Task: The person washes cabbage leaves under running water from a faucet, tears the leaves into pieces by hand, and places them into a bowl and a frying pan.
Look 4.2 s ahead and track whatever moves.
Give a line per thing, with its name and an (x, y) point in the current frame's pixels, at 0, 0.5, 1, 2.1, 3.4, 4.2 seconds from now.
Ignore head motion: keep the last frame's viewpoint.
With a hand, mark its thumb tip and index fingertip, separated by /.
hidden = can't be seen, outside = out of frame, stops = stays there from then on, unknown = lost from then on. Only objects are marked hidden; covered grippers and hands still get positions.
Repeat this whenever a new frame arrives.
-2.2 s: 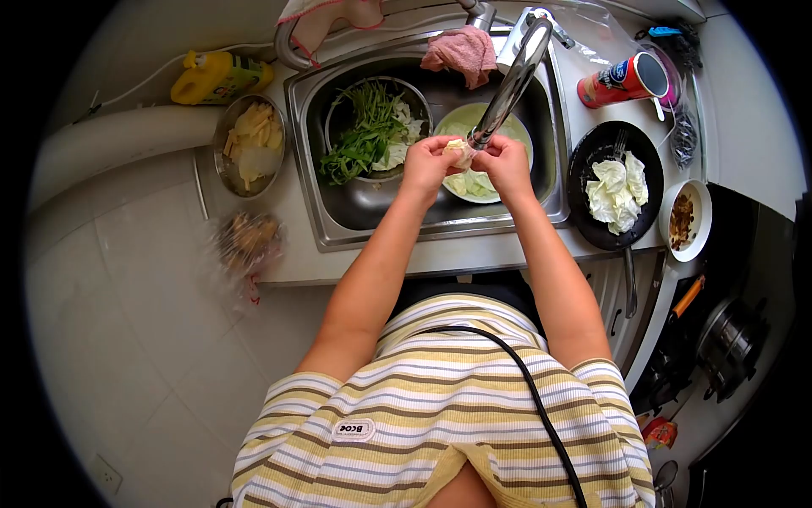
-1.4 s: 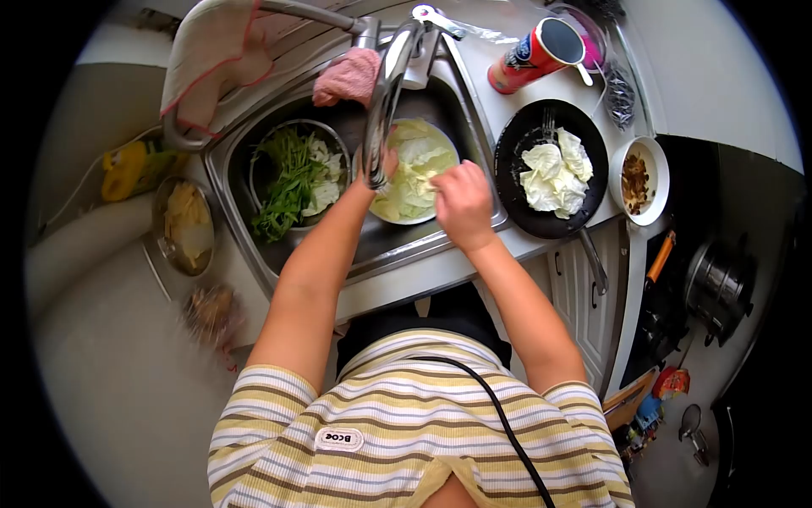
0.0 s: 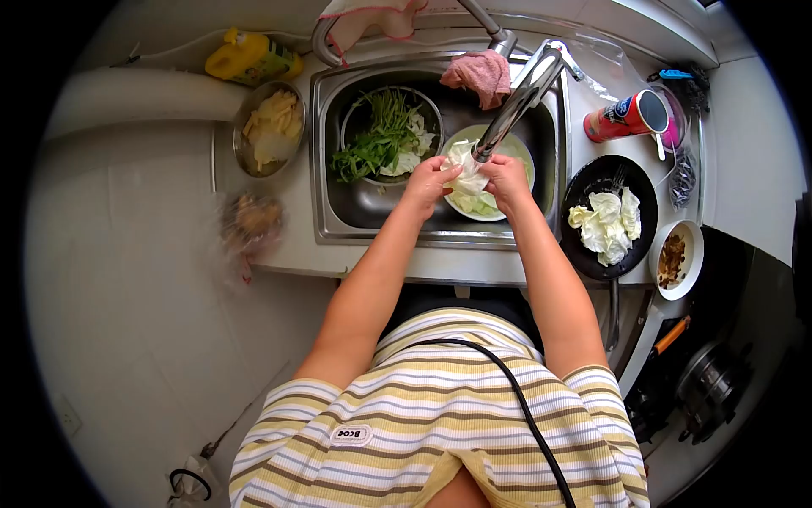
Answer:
small pale cabbage leaf: (464, 169) (465, 176) (464, 163) (603, 221) stops
left hand: (455, 160)/(459, 162) (449, 163)/(450, 155) (453, 160)/(456, 149) (479, 195)/(484, 192) (473, 191)/(470, 171) (458, 185)/(473, 157)
right hand: (479, 160)/(475, 161) (481, 159)/(479, 154) (481, 159)/(482, 153) (555, 198)/(555, 194) (500, 151)/(511, 141) (493, 191)/(499, 183)

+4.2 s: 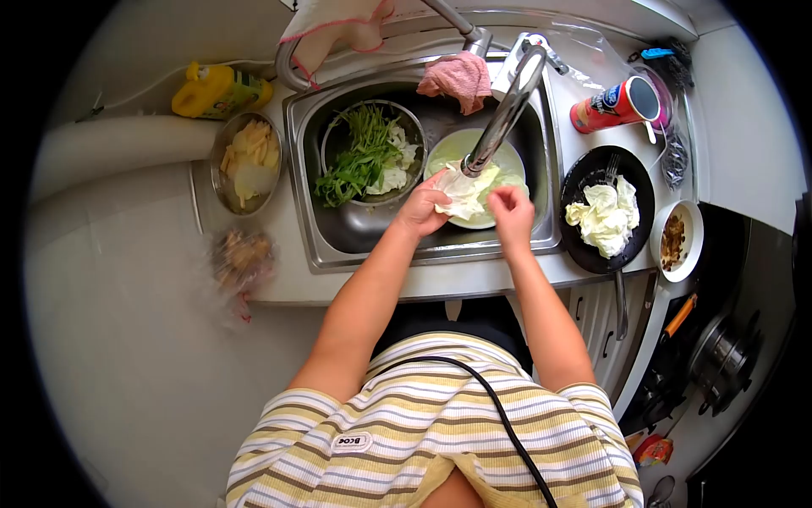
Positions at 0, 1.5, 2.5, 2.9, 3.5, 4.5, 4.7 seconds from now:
crinkled white cabbage leaf: (462, 190) (472, 173) (442, 171) (462, 165) (461, 168) (461, 153) (534, 166)
left hand: (449, 200)/(461, 167) (471, 182)/(478, 167) (412, 162)/(415, 150) (452, 176)/(446, 171) (397, 219)/(393, 216) (443, 181)/(443, 169) (468, 193)/(468, 179)
right hand: (486, 200)/(492, 191) (489, 175)/(487, 177) (477, 180)/(467, 177) (472, 181)/(463, 174) (468, 174)/(461, 168) (476, 178)/(473, 170) (551, 190)/(549, 180)

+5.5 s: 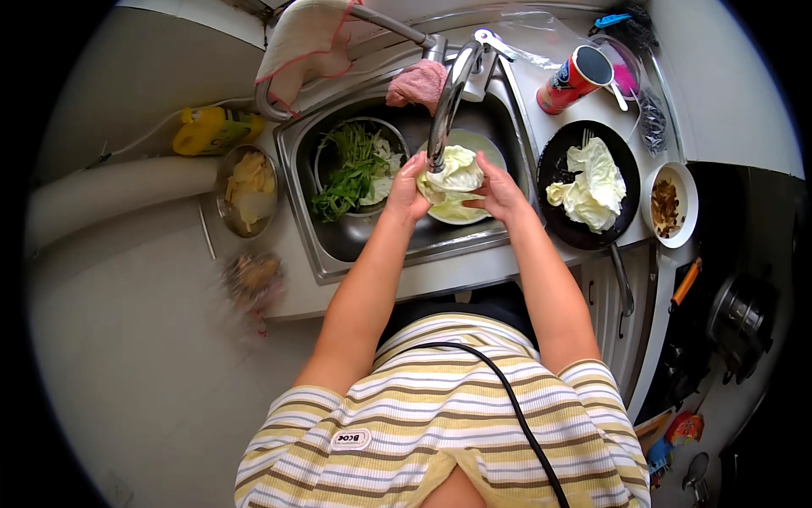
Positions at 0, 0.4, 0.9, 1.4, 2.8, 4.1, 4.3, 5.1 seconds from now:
large pale green cabbage leaf: (452, 174) (414, 183) (402, 187) (430, 173) (435, 168) (461, 159) (483, 169) (587, 178)
left hand: (425, 154)/(431, 151) (404, 162)/(407, 166) (387, 173)/(401, 169) (398, 161)/(420, 173) (410, 158)/(440, 154) (416, 190)/(421, 189) (432, 204)/(432, 204) (444, 171)/(447, 161)
right hand: (475, 157)/(464, 165) (447, 168)/(441, 157) (461, 152)/(452, 149) (490, 135)/(469, 130) (484, 165)/(486, 151) (462, 165)/(458, 155) (513, 165)/(507, 152) (462, 177)/(465, 173)

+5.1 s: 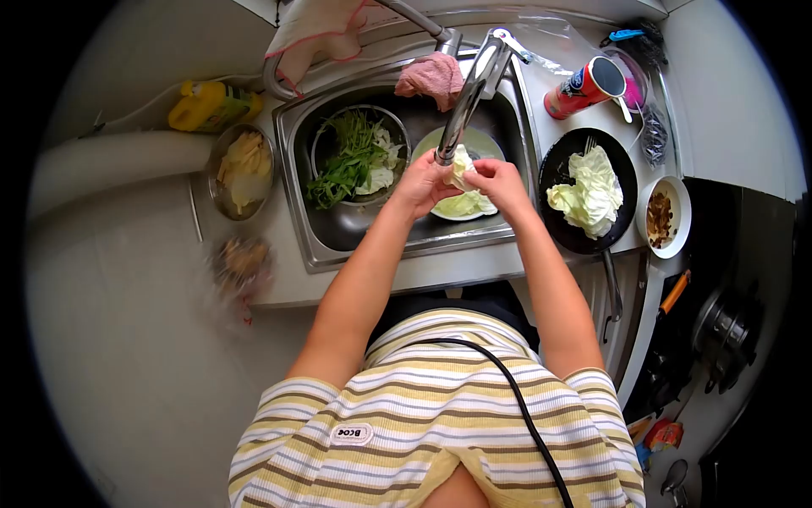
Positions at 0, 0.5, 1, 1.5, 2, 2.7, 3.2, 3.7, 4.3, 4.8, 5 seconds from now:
narrow pale cabbage leaf: (462, 169) (443, 177) (450, 176) (446, 168) (543, 182) (583, 203) (583, 203) (583, 203) (583, 203) (583, 203) hidden
yellow-green cabbage leaf: hidden hidden hidden hidden (464, 190) (447, 176) (437, 171) (436, 176) (449, 182) (471, 179) (549, 180)
left hand: (451, 165)/(454, 155) (435, 157)/(447, 162) (424, 155)/(438, 160) (401, 142)/(409, 150) (453, 193)/(448, 189) (439, 173)/(438, 163) (420, 158)/(419, 154) (427, 168)/(433, 168) (435, 156)/(457, 146) (426, 173)/(429, 169) (466, 192)/(466, 187)
right hand: (468, 172)/(470, 168) (452, 175)/(457, 175) (468, 166)/(470, 169) (479, 158)/(479, 161) (566, 180)/(567, 186) (456, 163)/(451, 167) (454, 169)/(455, 167) (449, 167)/(449, 161) (470, 179)/(474, 171) (481, 182)/(487, 182) (562, 189)/(566, 185)

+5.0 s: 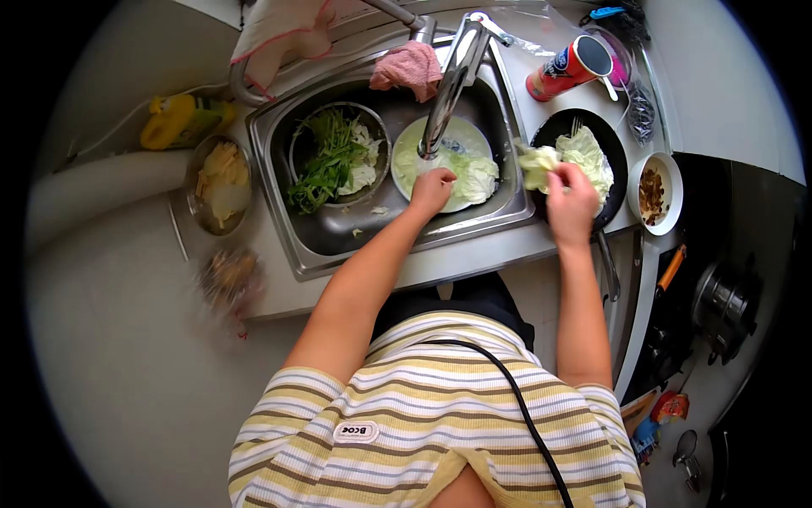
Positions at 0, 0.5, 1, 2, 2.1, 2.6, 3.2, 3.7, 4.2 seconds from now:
yellow-green cabbage leaf: (539, 166) (571, 186) stops
broad white cabbage leaf: (476, 179) (477, 179) (453, 163) (418, 148) (425, 164) (428, 167) (449, 173) (431, 165) (420, 179)
left hand: (452, 184)/(452, 178) (460, 192)/(459, 181) (453, 163)/(453, 157) (430, 150)/(436, 141) (413, 144)/(427, 139) (397, 145)/(429, 141) (423, 165)/(431, 159) (428, 173)/(427, 161) (426, 169)/(424, 161)
right hand: (554, 174)/(558, 170) (618, 203)/(626, 193) (509, 172)/(509, 163) (432, 160)/(439, 152) (432, 170)/(437, 154) (451, 158)/(451, 145) (476, 153)/(470, 165) (426, 165)/(427, 169) (432, 165)/(430, 163)

